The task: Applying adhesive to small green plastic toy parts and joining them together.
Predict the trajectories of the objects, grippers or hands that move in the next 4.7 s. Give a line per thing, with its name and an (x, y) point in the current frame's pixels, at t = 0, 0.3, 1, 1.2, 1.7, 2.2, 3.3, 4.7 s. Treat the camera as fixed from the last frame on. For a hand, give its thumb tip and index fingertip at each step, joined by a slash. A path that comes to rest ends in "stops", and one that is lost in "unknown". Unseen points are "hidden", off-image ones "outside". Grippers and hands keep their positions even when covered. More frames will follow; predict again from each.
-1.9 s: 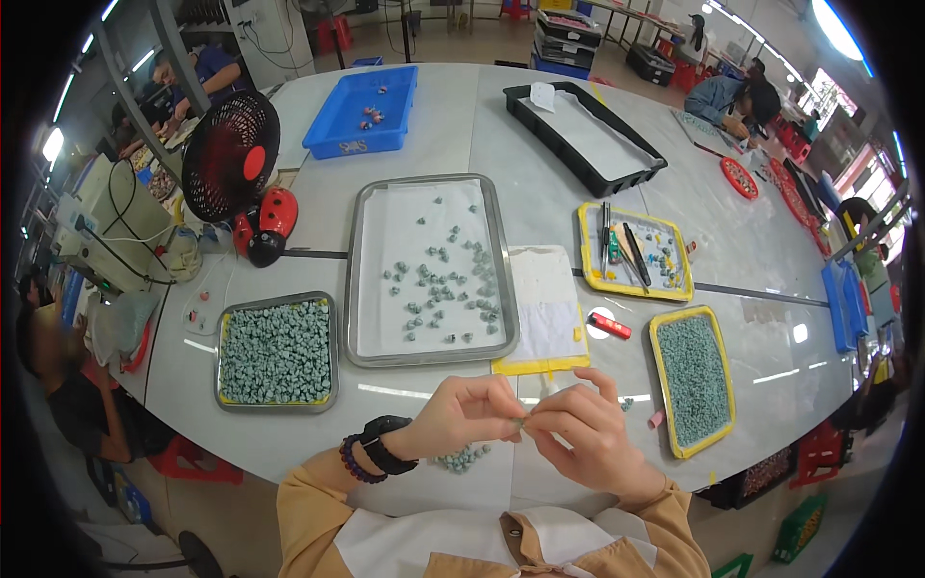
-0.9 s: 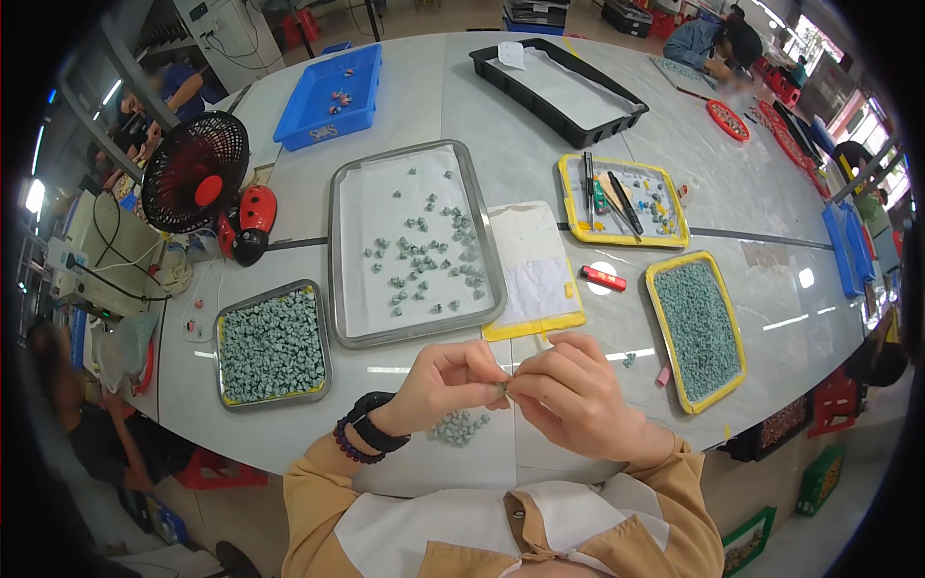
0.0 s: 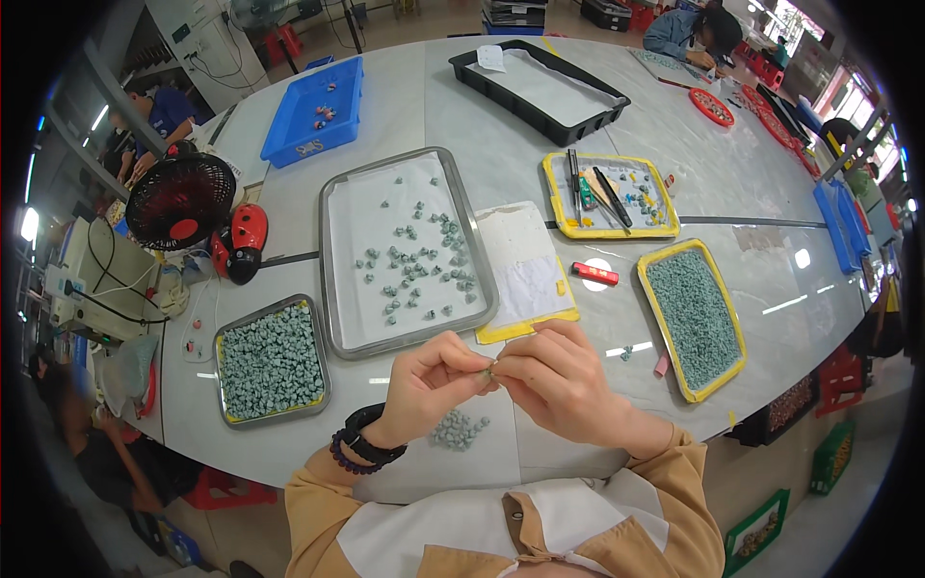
green plastic toy body: (488, 374) (491, 374) (490, 375) (494, 387) (454, 314) (477, 345) (487, 361) (502, 406)
glue bottle with yellow nozzle: (530, 350) (530, 350) (530, 350) (530, 350) (530, 350) (529, 374) (534, 370) (544, 371)
left hand: (479, 376)/(484, 369) (480, 379)/(485, 372) (481, 382)/(483, 375) (479, 394)/(485, 385) (451, 323)/(453, 311) (462, 350)/(475, 333) (477, 367)/(483, 352) (493, 407)/(497, 398)
right hand: (507, 373)/(503, 367) (507, 377)/(504, 371) (507, 383)/(507, 378) (510, 389)/(510, 387) (582, 381)/(575, 350) (535, 394)/(537, 360) (548, 380)/(543, 358) (547, 372)/(561, 354)

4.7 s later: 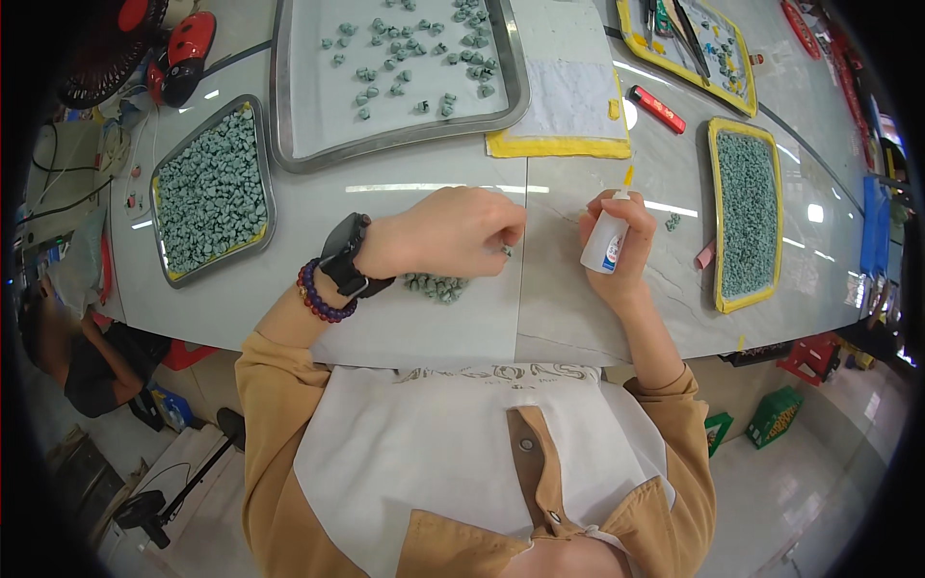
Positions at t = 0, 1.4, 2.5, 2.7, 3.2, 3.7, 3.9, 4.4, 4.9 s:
green plastic toy body: (507, 251) (527, 198) (528, 211) stops
glue bottle with yellow nozzle: (608, 236) (573, 249) (664, 296) (665, 293) (663, 295) (665, 292) (663, 293) (669, 295) (660, 295)
left hand: (494, 251)/(501, 240) (513, 202)/(537, 183) (504, 230)/(528, 199) stops
right hand: (574, 217)/(606, 201) (520, 230)/(545, 198) (646, 357)/(593, 239) (641, 343)/(589, 236) (637, 341)/(589, 231) (641, 341)/(587, 229) (638, 358)/(592, 231) (654, 363)/(597, 242) (634, 350)/(591, 235)

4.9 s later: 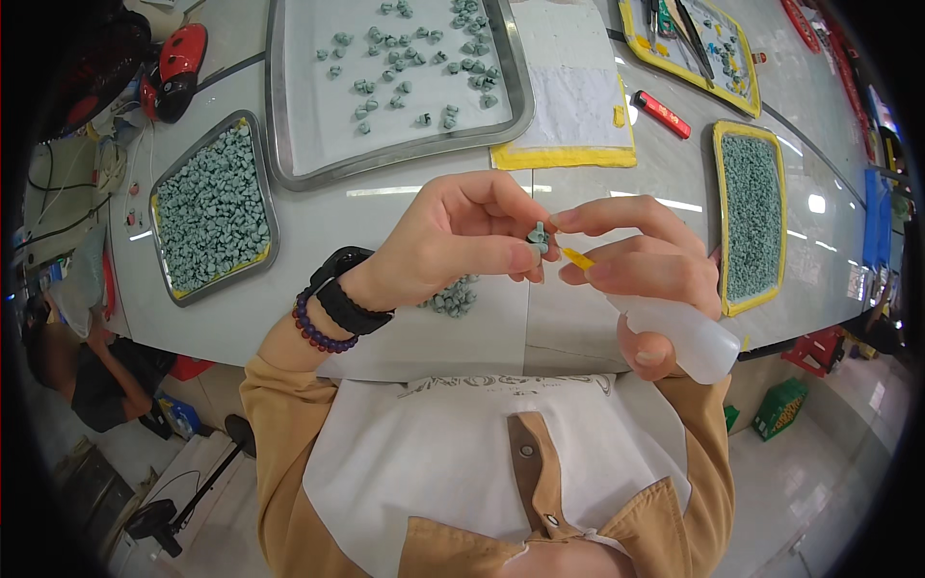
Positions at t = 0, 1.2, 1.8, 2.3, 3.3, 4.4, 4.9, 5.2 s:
green plastic toy body: (538, 238) (524, 205) (500, 235) (307, 221) (356, 156) (371, 146) stops
glue bottle with yellow nozzle: (669, 325) (575, 228) (541, 194) stops
red lighter: (663, 114) (663, 114) (663, 114) (629, 169) (590, 105) (557, 120) stops
left hand: (515, 257)/(534, 225) (504, 219)/(527, 193) (490, 259)/(505, 231) (254, 261)/(328, 195) (306, 174)/(380, 131) (330, 167)/(395, 130) unknown
right hand: (643, 387)/(602, 267) (579, 221)/(573, 184) (684, 189)/(705, 162) (605, 175)/(621, 146) (566, 115)/(584, 102) (543, 129)/(568, 117) (542, 130)/(562, 120) unknown

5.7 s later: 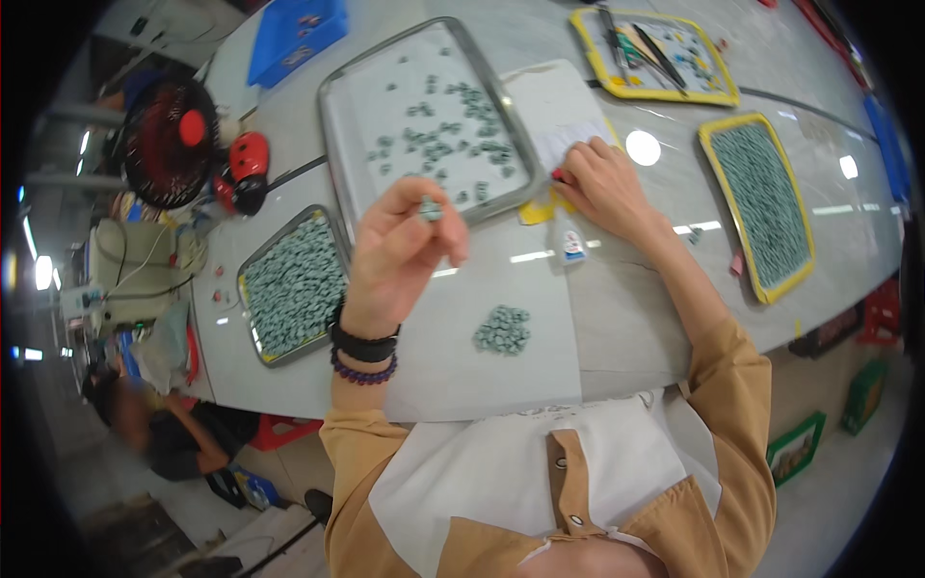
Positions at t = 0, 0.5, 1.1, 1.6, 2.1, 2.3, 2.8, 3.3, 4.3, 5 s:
green plastic toy body: (429, 210) (433, 206) (435, 204) (432, 204) (436, 204) (433, 199) (468, 205) (442, 212) (497, 222) (524, 264)
red lighter: (561, 175) (559, 176) (580, 167) (565, 174) (565, 175) (563, 172) (570, 175) (662, 154) (666, 168) (666, 168)
tiny green plastic piece: hidden hidden hidden hidden hidden hidden hidden hidden (697, 232) (603, 318)
left hand: (414, 221)/(443, 192) (417, 220)/(446, 193) (415, 216)/(443, 188) (414, 212)/(442, 189) (417, 214)/(445, 187) (412, 209)/(440, 183) (452, 216)/(474, 195) (426, 227)/(457, 201) (484, 226)/(505, 212) (512, 273)/(528, 244)
right hand: (561, 185)/(576, 175) (562, 186)/(577, 177) (571, 181)/(589, 168) (555, 179)/(576, 167) (560, 179)/(577, 167) (559, 177)/(576, 166) (565, 183)/(581, 170) (659, 170)/(665, 150) (705, 232)/(706, 229) (622, 286)/(631, 280)

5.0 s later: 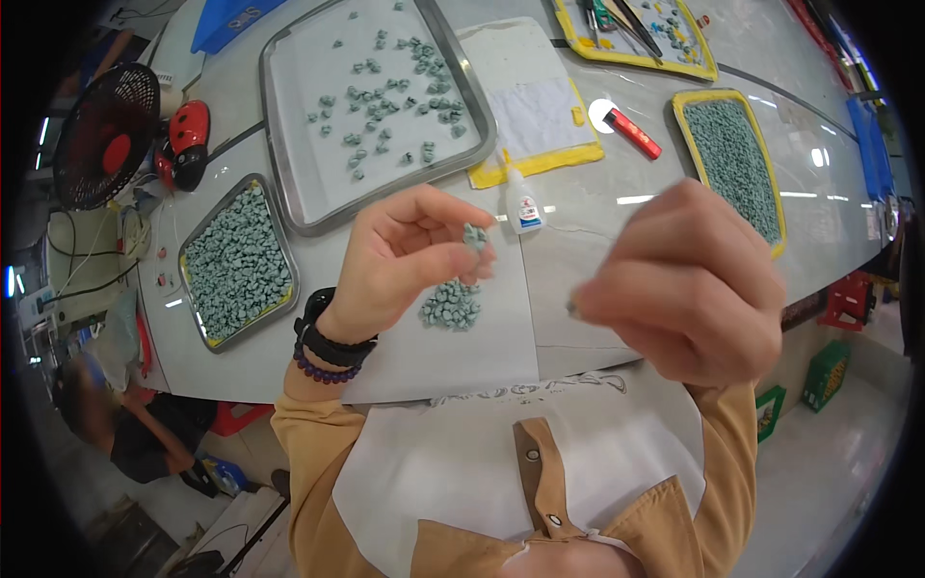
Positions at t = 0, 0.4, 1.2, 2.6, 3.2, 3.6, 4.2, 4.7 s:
green plastic toy body: (474, 237) (497, 264) (501, 254) (498, 231) (507, 256) (507, 257) (506, 254) (507, 262)
tiny green plastic piece: (572, 308) (514, 266) (512, 257) (505, 232) (512, 257) (512, 256) (512, 255) (513, 262)
left hand: (459, 248)/(478, 213) (484, 290)/(497, 252) (489, 279)/(497, 242) (479, 242)/(508, 214) (482, 244)/(516, 247) (489, 253)/(520, 253) (482, 255)/(521, 248) (486, 267)/(519, 257)
right hand: (595, 269)/(611, 265) (529, 267)/(527, 244) (538, 262)/(522, 236) (538, 256)/(514, 213) (521, 275)/(501, 225) (520, 271)/(501, 223) (524, 275)/(509, 230) (523, 281)/(508, 238)

